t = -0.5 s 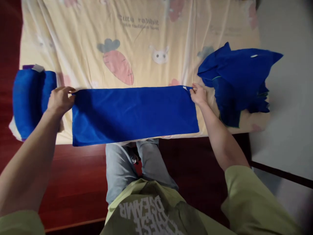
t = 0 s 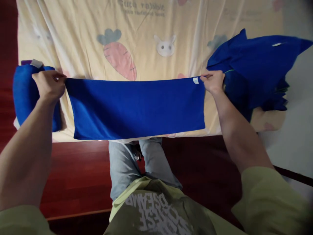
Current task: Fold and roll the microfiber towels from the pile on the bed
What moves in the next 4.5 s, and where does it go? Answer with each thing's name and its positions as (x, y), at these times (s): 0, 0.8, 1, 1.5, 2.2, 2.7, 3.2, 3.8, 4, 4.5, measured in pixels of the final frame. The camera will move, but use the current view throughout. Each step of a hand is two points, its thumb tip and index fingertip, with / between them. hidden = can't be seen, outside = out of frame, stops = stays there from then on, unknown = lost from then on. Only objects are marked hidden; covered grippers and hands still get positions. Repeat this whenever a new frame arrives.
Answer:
blue microfiber towel with white tag: (138, 109) (139, 101) (139, 101) (139, 101) (139, 101) (139, 101) (139, 101) (139, 101) (139, 101) (141, 105)
left hand: (67, 78)/(66, 79) (95, 86)/(84, 74) (92, 83)/(79, 73) (95, 114)/(88, 104) (132, 150)/(133, 141) (131, 168)/(132, 163) (132, 168)/(134, 163) (132, 155)/(136, 152) (134, 114)/(135, 111) (142, 79)/(140, 75)
right hand: (200, 78)/(201, 77) (181, 84)/(185, 75) (180, 83)/(185, 74) (186, 108)/(191, 97) (161, 146)/(159, 139) (146, 139)/(144, 134) (147, 124)/(142, 121) (145, 123)/(142, 117) (145, 124)/(141, 119) (145, 124)/(142, 122)

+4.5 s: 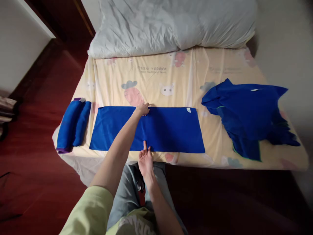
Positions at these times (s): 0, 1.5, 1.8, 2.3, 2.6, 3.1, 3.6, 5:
blue microfiber towel with white tag: (147, 129) (147, 131) (158, 130) (136, 156) (131, 223) (151, 231) (142, 128) (149, 136)
left hand: (149, 110)/(148, 107) (147, 88)/(141, 96) (96, 28)/(101, 63) unknown
right hand: (149, 147)/(146, 145) (162, 164)/(158, 163) (249, 192)/(232, 187) unknown

